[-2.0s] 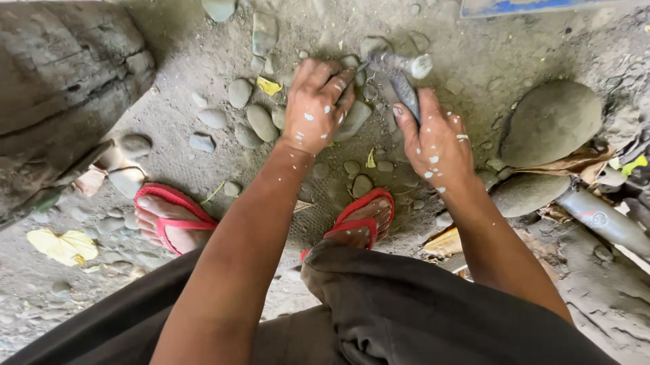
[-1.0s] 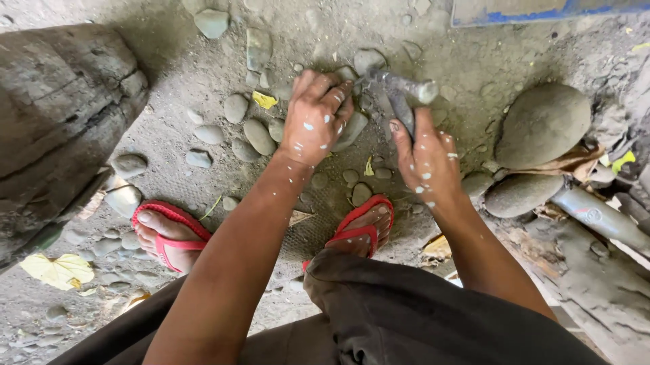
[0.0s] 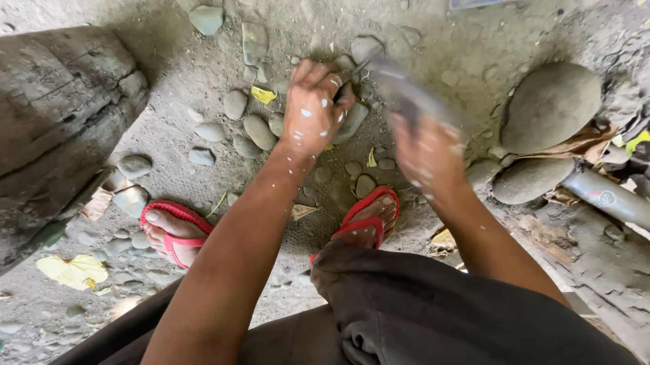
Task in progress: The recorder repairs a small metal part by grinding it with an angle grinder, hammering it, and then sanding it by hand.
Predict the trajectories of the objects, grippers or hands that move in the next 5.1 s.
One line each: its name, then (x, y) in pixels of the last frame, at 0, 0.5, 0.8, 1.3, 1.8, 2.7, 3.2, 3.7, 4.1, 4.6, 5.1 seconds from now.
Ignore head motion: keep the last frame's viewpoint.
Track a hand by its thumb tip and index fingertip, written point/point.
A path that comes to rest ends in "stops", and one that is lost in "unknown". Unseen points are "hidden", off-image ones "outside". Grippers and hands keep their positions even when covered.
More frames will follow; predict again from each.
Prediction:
metal hammer: (408, 99) (391, 88) (395, 91) (415, 92) (395, 91) (391, 85) (390, 74) (391, 83) (395, 85) (416, 103) (407, 95)
thin metal tube: (361, 66) (351, 75) (354, 69) (357, 66) (359, 60) (357, 57) (356, 49) (358, 52) (364, 50) (357, 35) (369, 48)
left hand: (342, 96)/(348, 80) (344, 89)/(345, 74) (347, 88)/(347, 74) (342, 85)/(338, 77) (348, 87)/(345, 79) (348, 82)/(344, 68) (350, 78)/(342, 67) (350, 78)/(340, 64) (354, 79)/(343, 69) (344, 64)/(345, 55) (352, 75)/(352, 58)
right hand: (406, 114)/(418, 100) (392, 114)/(412, 101) (411, 105)/(423, 83) (408, 114)/(420, 111) (393, 119)/(404, 110) (388, 106)/(400, 95) (384, 103)/(401, 95) (400, 101)/(411, 89) (399, 100)/(403, 85) (407, 128)/(411, 127) (401, 116)/(409, 106)

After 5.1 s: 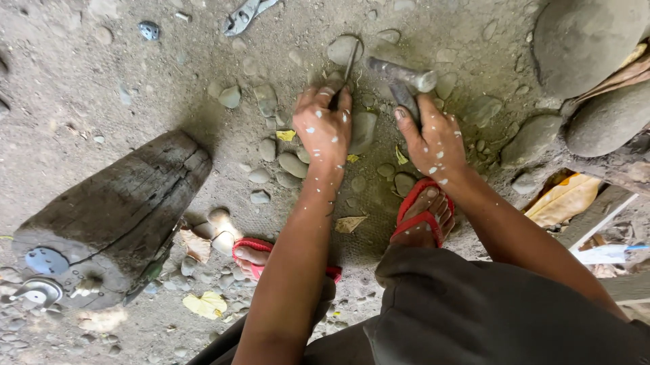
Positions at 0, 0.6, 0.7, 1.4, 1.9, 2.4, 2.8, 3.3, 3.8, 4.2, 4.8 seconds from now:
metal hammer: (403, 89) (349, 82) (339, 76) (389, 64) (398, 56) (401, 61) (369, 70) (416, 69) (472, 67) (468, 69) (476, 65)
thin metal tube: (349, 65) (344, 61) (345, 59) (346, 54) (341, 55) (339, 64) (339, 70) (337, 62) (342, 61) (347, 74) (380, 89)
left hand: (344, 93)/(338, 79) (343, 90)/(334, 81) (343, 90)/(335, 83) (345, 86)/(332, 87) (335, 81)/(329, 74) (331, 89)/(329, 78) (331, 92)/(327, 86) (330, 93)/(326, 79) (341, 91)/(346, 74) (348, 93)/(348, 79) (382, 98)/(384, 90)
right hand: (402, 110)/(412, 97) (384, 107)/(398, 96) (385, 102)/(397, 89) (417, 94)/(428, 90) (409, 94)/(425, 91) (406, 93)/(423, 91) (389, 99)/(399, 93) (421, 105)/(428, 95) (442, 103)/(457, 78) (434, 105)/(449, 80) (435, 104)/(449, 80)

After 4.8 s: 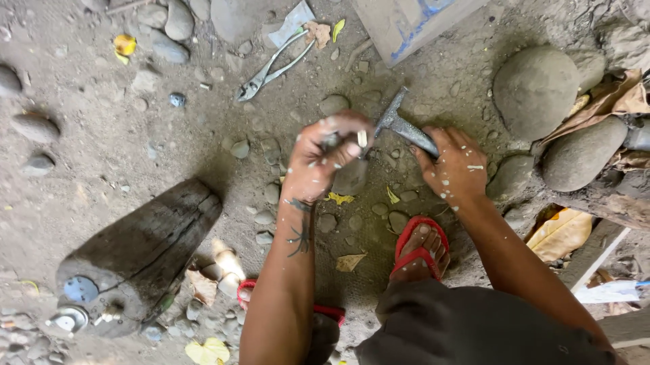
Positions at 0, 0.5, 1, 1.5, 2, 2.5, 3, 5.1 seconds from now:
metal hammer: (403, 128) (333, 220) (266, 309) (180, 212) (111, 203) (106, 218) stops
thin metal tube: (363, 141) hidden hidden hidden hidden outside hidden hidden
left hand: (365, 147)/(365, 141) (302, 170)/(321, 59) outside outside outside outside outside outside
right hand: (418, 151)/(428, 131) (379, 183)/(394, 159) (359, 280)/(377, 276) (299, 179)/(311, 170) (273, 155)/(254, 132) (198, 95)/(195, 86) outside (38, 308)/outside

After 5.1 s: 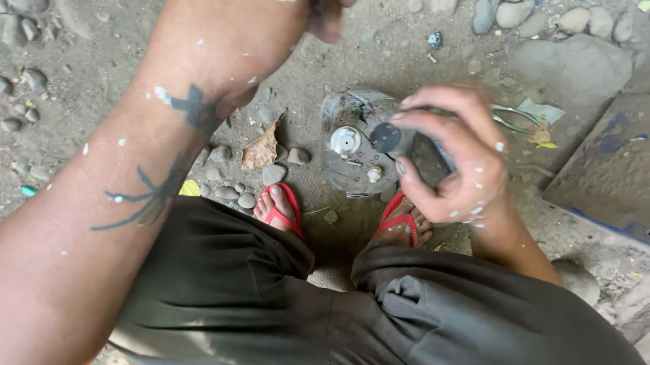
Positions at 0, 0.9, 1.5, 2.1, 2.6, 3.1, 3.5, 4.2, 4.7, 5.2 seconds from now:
thin metal tube: hidden (400, 84) (456, 88) hidden hidden hidden hidden hidden hidden outside
small blue square of sandpaper: outside outside outside outside outside outside outside outside outside (387, 16)
left hand: outside/(342, 18) (404, 54)/(410, 42) (471, 108)/(473, 77) unknown
right hand: (413, 147)/(419, 110) (408, 142)/(443, 116) (503, 92)/(517, 87) (575, 62)/(586, 57) (418, 145)/(424, 143) (379, 187)/(386, 191) (371, 185)/(380, 183) (382, 191)/(393, 187) (503, 50)/(514, 44) outside

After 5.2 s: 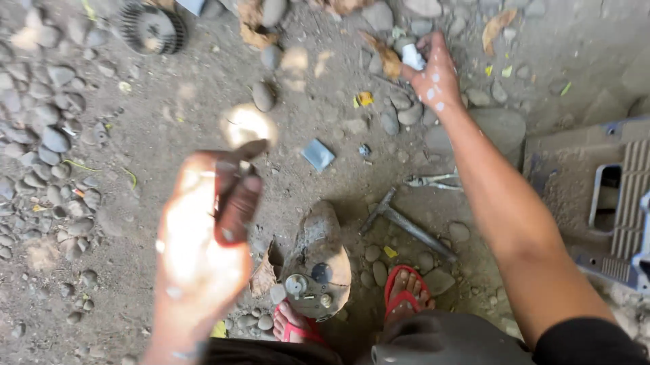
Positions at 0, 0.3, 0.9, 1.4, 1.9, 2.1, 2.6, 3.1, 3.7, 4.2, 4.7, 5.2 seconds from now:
thin metal tube: (244, 154) (259, 198) (293, 294) (306, 332) (272, 303) (261, 310) (276, 342) (261, 324) hidden hidden hidden hidden
folded pale blue-grey sandpaper: (412, 57) (370, 159) (384, 229) (403, 274) (392, 294) (385, 307) (410, 310) (405, 311) (423, 311) (421, 315) (418, 320) (400, 308)
left hand: (267, 182)/(258, 179) (328, 194)/(317, 159) (321, 298)/(321, 257) (340, 336)/(339, 313) (342, 301)/(342, 296) (343, 316)/(342, 304) (347, 325)/(351, 314) (348, 330)/(346, 316) (335, 326)/(353, 312) (328, 324)/(353, 313) (333, 333)/(340, 322) (328, 336)/(335, 329)
right hand: (398, 79)/(416, 51) (354, 179)/(367, 146) (409, 253)/(422, 237) (388, 289)/(387, 272) (348, 343)/(380, 304) (349, 333)/(370, 317) (362, 317)/(379, 294) (372, 313)/(376, 295) (383, 305)/(388, 295) (374, 308)/(382, 302) (365, 308)/(373, 307) (353, 310)/(372, 300)

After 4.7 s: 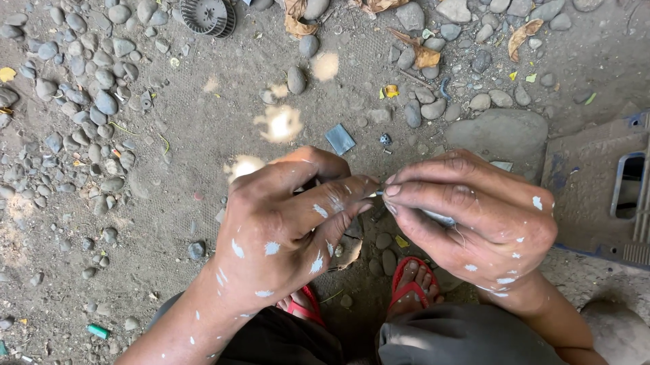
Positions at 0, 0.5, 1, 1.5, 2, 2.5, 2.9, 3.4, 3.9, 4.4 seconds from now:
thin metal tube: hidden hidden hidden hidden (331, 200) hidden hidden hidden (333, 218) hidden
folded pale blue-grey sandpaper: (435, 215) (418, 210) (392, 197) (403, 191) (375, 207) (410, 207) (410, 209) (411, 213) (410, 219) (410, 212)
left hand: (357, 209)/(367, 186) (351, 212)/(360, 196) (342, 197)/(345, 177) (356, 202)/(356, 177) (355, 216)/(357, 197) (355, 222)/(356, 197) (355, 227)/(369, 191) (359, 230)/(364, 199) (360, 228)/(367, 201) (360, 220)/(364, 195)
right hand: (387, 197)/(396, 183) (375, 204)/(395, 184) (369, 209)/(378, 177) (381, 196)/(381, 165) (376, 204)/(377, 191) (379, 207)/(385, 185) (388, 207)/(394, 187) (376, 214)/(386, 195) stops

